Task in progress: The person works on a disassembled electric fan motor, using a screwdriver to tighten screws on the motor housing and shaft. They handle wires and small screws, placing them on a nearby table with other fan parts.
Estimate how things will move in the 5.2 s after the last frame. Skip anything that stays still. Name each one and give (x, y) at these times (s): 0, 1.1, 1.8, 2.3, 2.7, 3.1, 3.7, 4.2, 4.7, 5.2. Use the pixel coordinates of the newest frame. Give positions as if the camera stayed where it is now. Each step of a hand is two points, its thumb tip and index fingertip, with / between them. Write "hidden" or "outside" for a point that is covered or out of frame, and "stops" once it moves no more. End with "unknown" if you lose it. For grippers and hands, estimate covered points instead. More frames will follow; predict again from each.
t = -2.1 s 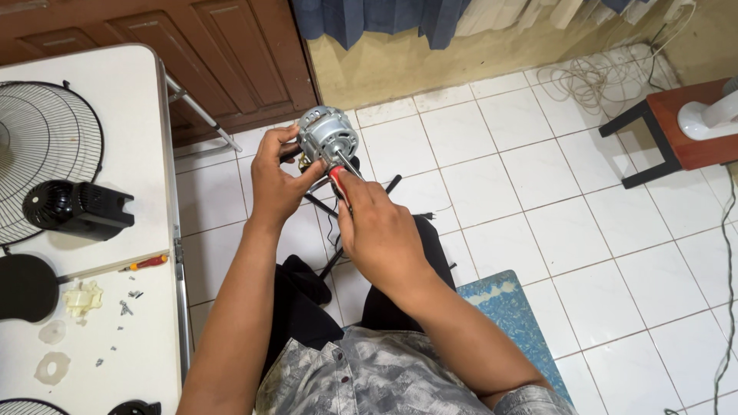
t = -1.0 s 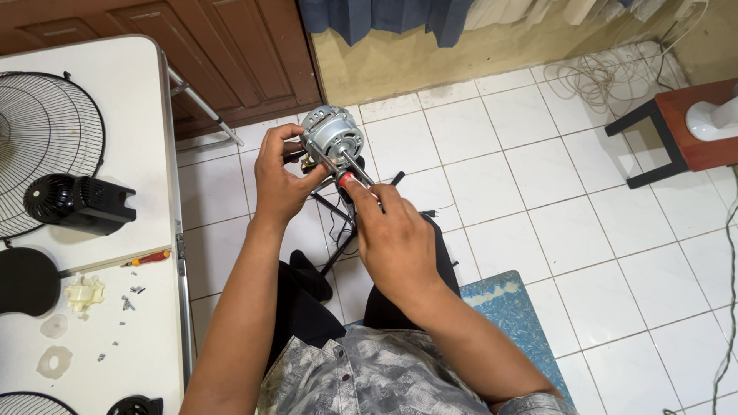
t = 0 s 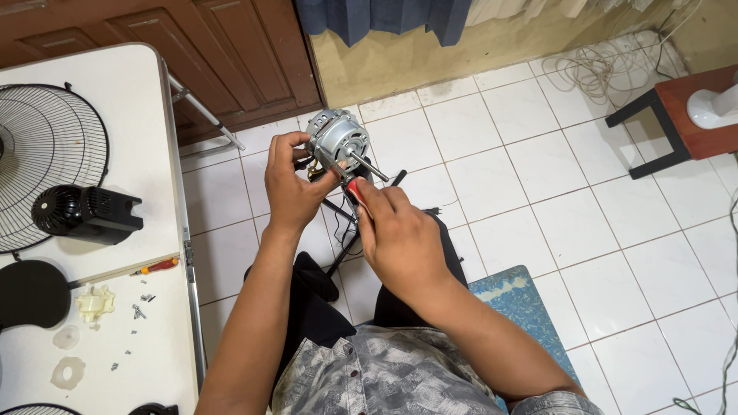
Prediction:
red and white striped screwdriver: (352, 184) (409, 175) (396, 163) (394, 164) (391, 166) (426, 182) (404, 219) (252, 279) (177, 315) (164, 313)
left hand: (342, 163)/(309, 139) (346, 163)/(316, 106) (359, 155)/(343, 118) (361, 155)/(345, 117) (360, 156)/(343, 118) (338, 174)/(302, 131) (304, 210)/(275, 186) (216, 290)/(198, 277) (150, 371)/(135, 368) (153, 365)/(133, 364)
right hand: (360, 211)/(360, 179) (414, 201)/(422, 171) (404, 188)/(404, 159) (402, 190)/(401, 162) (398, 187)/(399, 166) (431, 202)/(437, 175) (408, 239)/(411, 215) (263, 294)/(258, 275) (194, 317)/(182, 307) (182, 315)/(168, 306)

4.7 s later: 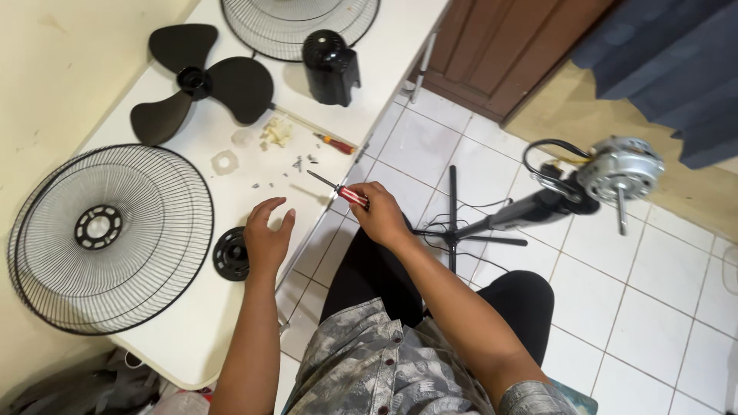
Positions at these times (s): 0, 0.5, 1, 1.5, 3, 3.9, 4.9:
red and white striped screwdriver: (343, 191) (323, 183) (313, 179) (313, 180) (344, 164) (352, 169) (328, 152)
small metal screw: hidden hidden hidden hidden hidden (298, 157) (280, 188)
left hand: (292, 213)/(284, 201) (288, 209)/(276, 196) (281, 202)/(271, 189) (279, 198)/(269, 187) (308, 168)/(306, 161) (310, 154)/(306, 154) (288, 181)/(286, 178)
right hand: (352, 204)/(350, 190) (331, 193)/(327, 177) (319, 195)/(323, 174) (323, 195)/(328, 173) (351, 174)/(356, 160) (358, 176)/(364, 166) (323, 166)/(323, 156)

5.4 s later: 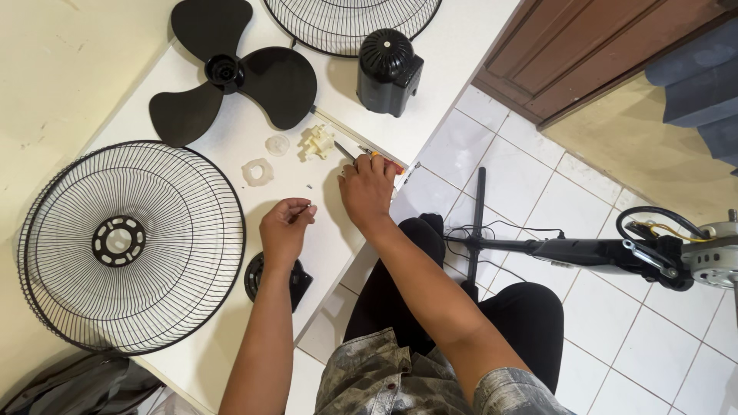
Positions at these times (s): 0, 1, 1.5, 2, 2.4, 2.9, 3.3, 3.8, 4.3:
small metal screw: (302, 212) (392, 208) (512, 256) (593, 335) (614, 350) (622, 364) (627, 366) (626, 368) (650, 346)
left hand: (313, 210)/(309, 205) (381, 205)/(388, 201) (497, 246)/(501, 243) (577, 320)/(584, 315) (602, 354)/(613, 339) (615, 370)/(628, 355) (621, 371)/(626, 359) (627, 374)/(630, 360) (639, 346)/(644, 333)
right hand: (340, 179)/(349, 173) (396, 215)/(399, 207) (520, 273)/(525, 263) (603, 352)/(608, 332) (616, 363)/(618, 353) (623, 370)/(614, 365) (628, 371)/(619, 363) (625, 373)/(622, 365) (655, 350)/(651, 345)

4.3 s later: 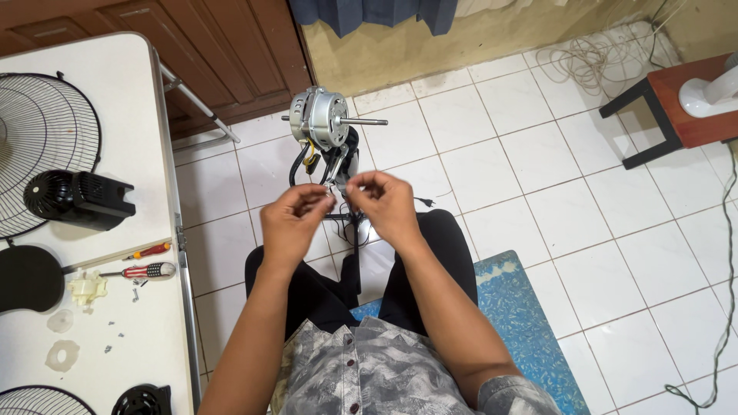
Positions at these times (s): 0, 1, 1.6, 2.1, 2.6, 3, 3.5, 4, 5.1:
small metal screw: (346, 189) (338, 152) hidden hidden hidden hidden hidden hidden hidden
left hand: (330, 200)/(325, 189) (307, 156)/(308, 150) (319, 158)/(321, 152) (316, 157)/(319, 153) (309, 153)/(311, 150) (308, 157)/(311, 150) (296, 157)/(297, 153) (222, 215)/(226, 210) (118, 331)/(118, 324)
right hand: (349, 189)/(349, 188) (338, 153)/(338, 152) (334, 157)/(337, 148) (333, 154)/(334, 146) (332, 158)/(332, 149) (329, 155)/(330, 150) (338, 166)/(339, 162) (273, 213)/(273, 209) (165, 274)/(165, 263)

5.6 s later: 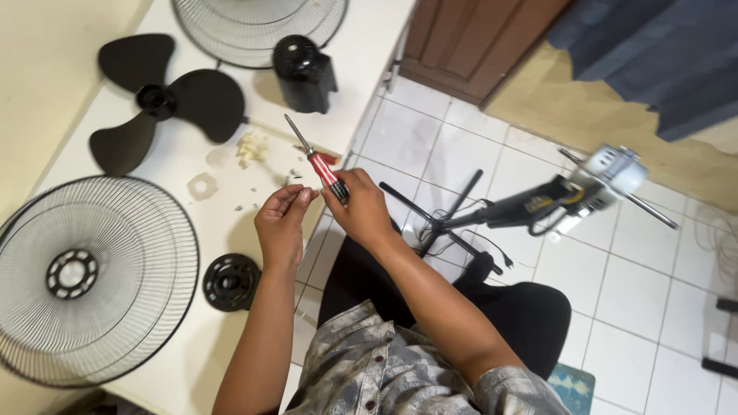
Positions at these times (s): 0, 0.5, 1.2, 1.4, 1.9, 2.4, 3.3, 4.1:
red and white striped screwdriver: (317, 161) (491, 236) (605, 271) (602, 271) (603, 279) (603, 284) (615, 259) (621, 252)
left hand: (305, 193)/(302, 187) (432, 190)/(433, 184) (532, 168)/(533, 174) (540, 183)/(539, 188) (524, 184)/(523, 186) (531, 186)/(535, 185) (524, 185)/(527, 184) (543, 189)/(543, 184)
right hand: (325, 192)/(334, 177) (488, 270)/(499, 248) (612, 305)/(621, 288) (610, 303)/(620, 286) (609, 310)/(619, 292) (609, 317)/(618, 298) (623, 293)/(637, 278) (628, 284)/(644, 266)

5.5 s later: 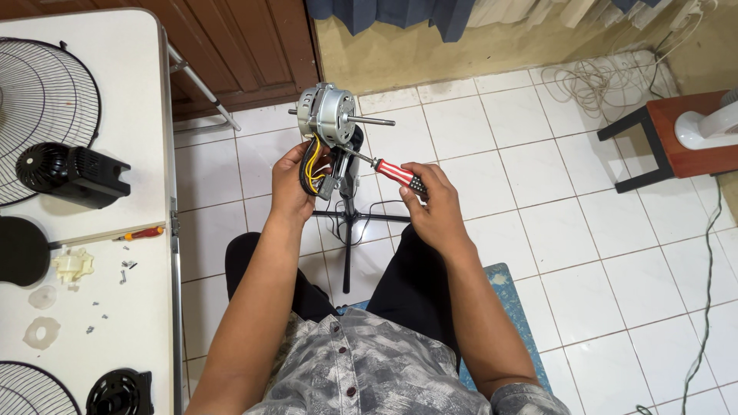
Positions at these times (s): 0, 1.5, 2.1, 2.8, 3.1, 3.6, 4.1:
right hand: (402, 187)/(404, 167) (392, 198)/(395, 181) (391, 198)/(394, 179) (389, 196)/(393, 178) stops

